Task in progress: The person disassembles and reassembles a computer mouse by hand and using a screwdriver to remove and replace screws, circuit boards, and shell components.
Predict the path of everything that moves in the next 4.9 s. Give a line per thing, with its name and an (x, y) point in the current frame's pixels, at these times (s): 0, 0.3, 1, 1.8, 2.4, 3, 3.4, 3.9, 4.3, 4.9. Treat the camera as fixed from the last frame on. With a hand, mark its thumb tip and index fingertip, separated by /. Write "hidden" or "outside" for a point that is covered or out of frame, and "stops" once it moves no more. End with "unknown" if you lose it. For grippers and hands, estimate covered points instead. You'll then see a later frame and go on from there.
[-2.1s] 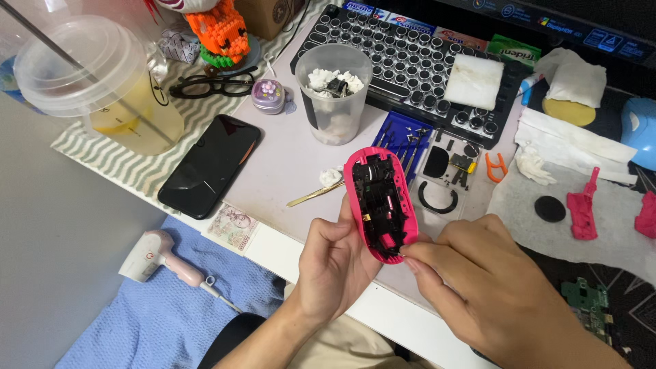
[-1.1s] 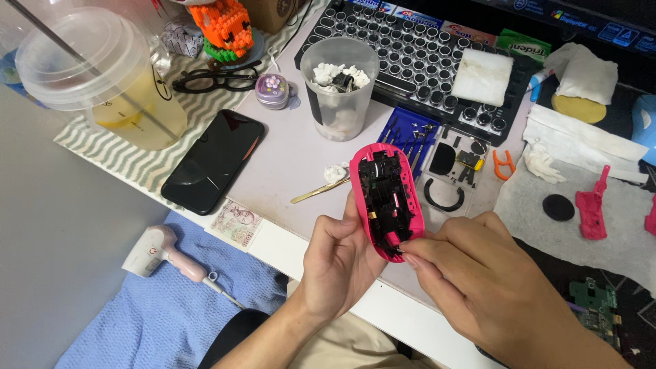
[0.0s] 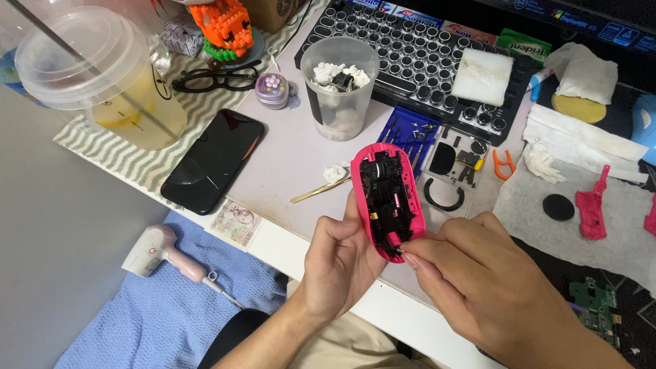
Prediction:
right hand: (412, 258)/(406, 251) (415, 257)/(407, 251) (412, 258)/(409, 255) (414, 260)/(411, 259) (415, 259)/(414, 260) (412, 263)/(413, 265) (411, 262)/(412, 264) (409, 260)/(418, 275) (400, 262)/(419, 276) (401, 269)/(410, 281)

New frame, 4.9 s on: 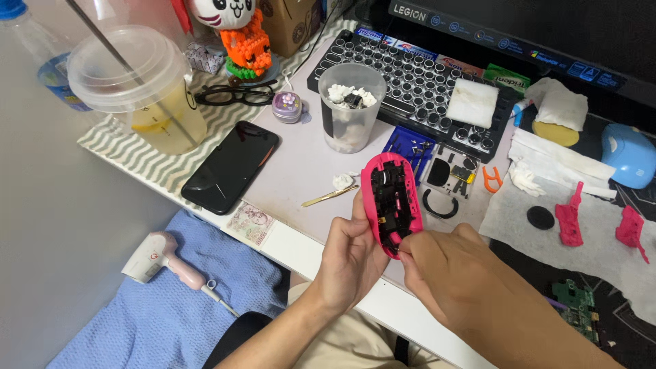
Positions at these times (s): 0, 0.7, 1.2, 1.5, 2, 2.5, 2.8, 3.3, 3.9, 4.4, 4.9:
small metal screwdriver: hidden hidden (458, 237) (463, 245) (458, 233) (450, 233) (447, 232) (448, 226) (454, 232) (449, 222) hidden
left hand: (368, 223)/(397, 188) (364, 219)/(391, 175) (354, 197)/(413, 200) (358, 203)/(417, 207) (366, 205)/(419, 210) (368, 204)/(417, 208) (368, 203)/(410, 197) (370, 202)/(417, 204) (377, 204)/(417, 194) (371, 203)/(418, 199) (369, 202)/(415, 196)
right hand: (407, 260)/(415, 270) (402, 253)/(419, 273) (460, 251)/(453, 234) (457, 250)/(443, 240) (457, 228)/(446, 230) (433, 237)/(429, 235) (431, 238)/(431, 233) (430, 233)/(428, 229) (426, 227)/(452, 244) (430, 231)/(420, 211) (441, 229)/(421, 225)

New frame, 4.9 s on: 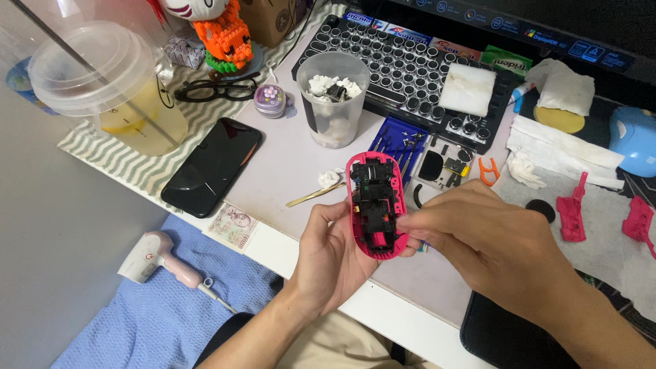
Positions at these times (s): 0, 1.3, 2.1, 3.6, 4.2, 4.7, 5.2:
pink mouse top shell: (376, 205) (378, 206) (374, 203) (367, 200) (365, 200) stops
left hand: (349, 200)/(398, 192) (346, 206)/(395, 198) (344, 208)/(392, 199) (340, 209)/(372, 210) (334, 210)/(381, 212) (335, 211)/(372, 203) (332, 215)/(362, 195)
right hand: (419, 230)/(398, 227) (389, 234)/(386, 217) (368, 232)/(366, 217) (355, 245)/(375, 245) (354, 242)/(379, 239) (361, 247)/(395, 253) (373, 253)/(405, 273)

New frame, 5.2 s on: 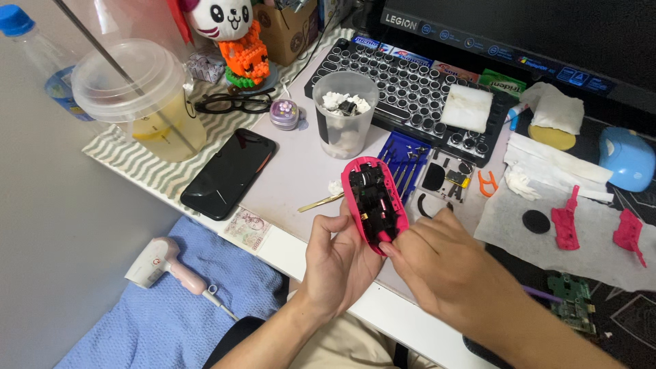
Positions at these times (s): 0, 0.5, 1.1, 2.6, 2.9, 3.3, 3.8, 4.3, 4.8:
pink mouse top shell: (373, 203) (363, 203) (379, 213) (386, 215) (384, 214) (385, 214) (387, 212) (372, 226) (357, 234)
small metal screwdriver: hidden hidden (505, 212) (499, 237) (496, 242) (496, 244) (501, 237) (512, 236) (512, 236)
left hand: (347, 217)/(374, 199) (344, 232)/(348, 170) (351, 208)/(407, 205) (359, 208)/(415, 211) (359, 208)/(414, 211) (360, 206)/(414, 208) (362, 206)/(415, 210) (377, 236)/(383, 199) (335, 198)/(374, 199)
right hand: (384, 252)/(414, 271) (399, 244)/(408, 277) (503, 219)/(501, 214) (507, 249)/(502, 240) (502, 252)/(498, 238) (502, 253)/(493, 241) (512, 244)/(507, 230) (582, 207)/(579, 201) (604, 201)/(601, 197)

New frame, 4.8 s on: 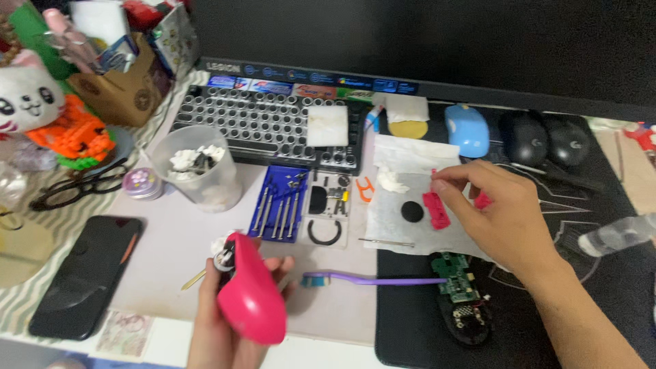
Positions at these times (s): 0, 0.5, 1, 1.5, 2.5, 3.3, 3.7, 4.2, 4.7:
pink mouse top shell: (249, 290) (263, 288) (267, 285) (305, 300) (333, 334) (329, 332) (335, 346) (333, 356) (339, 354)
pink mouse button piece: (436, 206) (436, 206) (438, 195) (415, 206) (374, 286) (379, 284) (392, 307) (385, 364) (388, 349)
left hand: (212, 263)/(258, 245) (239, 269)/(275, 247) (235, 271)/(272, 244) (279, 284)/(296, 240) (316, 300)/(344, 264) (324, 314)/(345, 266) (298, 325)/(344, 283) (290, 343)/(348, 294) (308, 336)/(346, 288)
right hand: (437, 188)/(435, 184) (447, 215)/(448, 180) (446, 224)/(437, 214) (452, 190)/(430, 183) (392, 253)/(373, 248) (399, 257)/(385, 240) (407, 283)/(391, 269) (403, 359)/(397, 342) (407, 336)/(396, 318)

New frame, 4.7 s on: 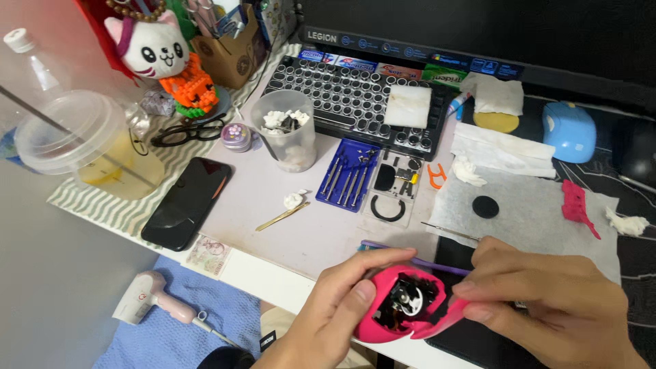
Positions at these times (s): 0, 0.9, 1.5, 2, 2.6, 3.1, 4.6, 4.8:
pink mouse top shell: (398, 304) (393, 298) (395, 291) (390, 291) (390, 300) (383, 311) (388, 301) (389, 297)
pink mouse button piece: (443, 319) (429, 304) (424, 282) (417, 280) (415, 285) (409, 294) (412, 288) (413, 285)
left hand: (373, 279)/(412, 252) (365, 273)/(401, 271) (423, 322)/(421, 260) (415, 307)/(410, 260) (412, 306)/(415, 262) (399, 293)/(414, 273) (394, 300)/(405, 260) (399, 298)/(404, 256)
right hand: (467, 308)/(460, 289) (446, 294)/(436, 275) (439, 269)/(419, 250) (437, 275)/(417, 255) (438, 279)/(418, 263) (433, 289)/(413, 268) (433, 286)/(412, 259) (429, 279)/(410, 257)

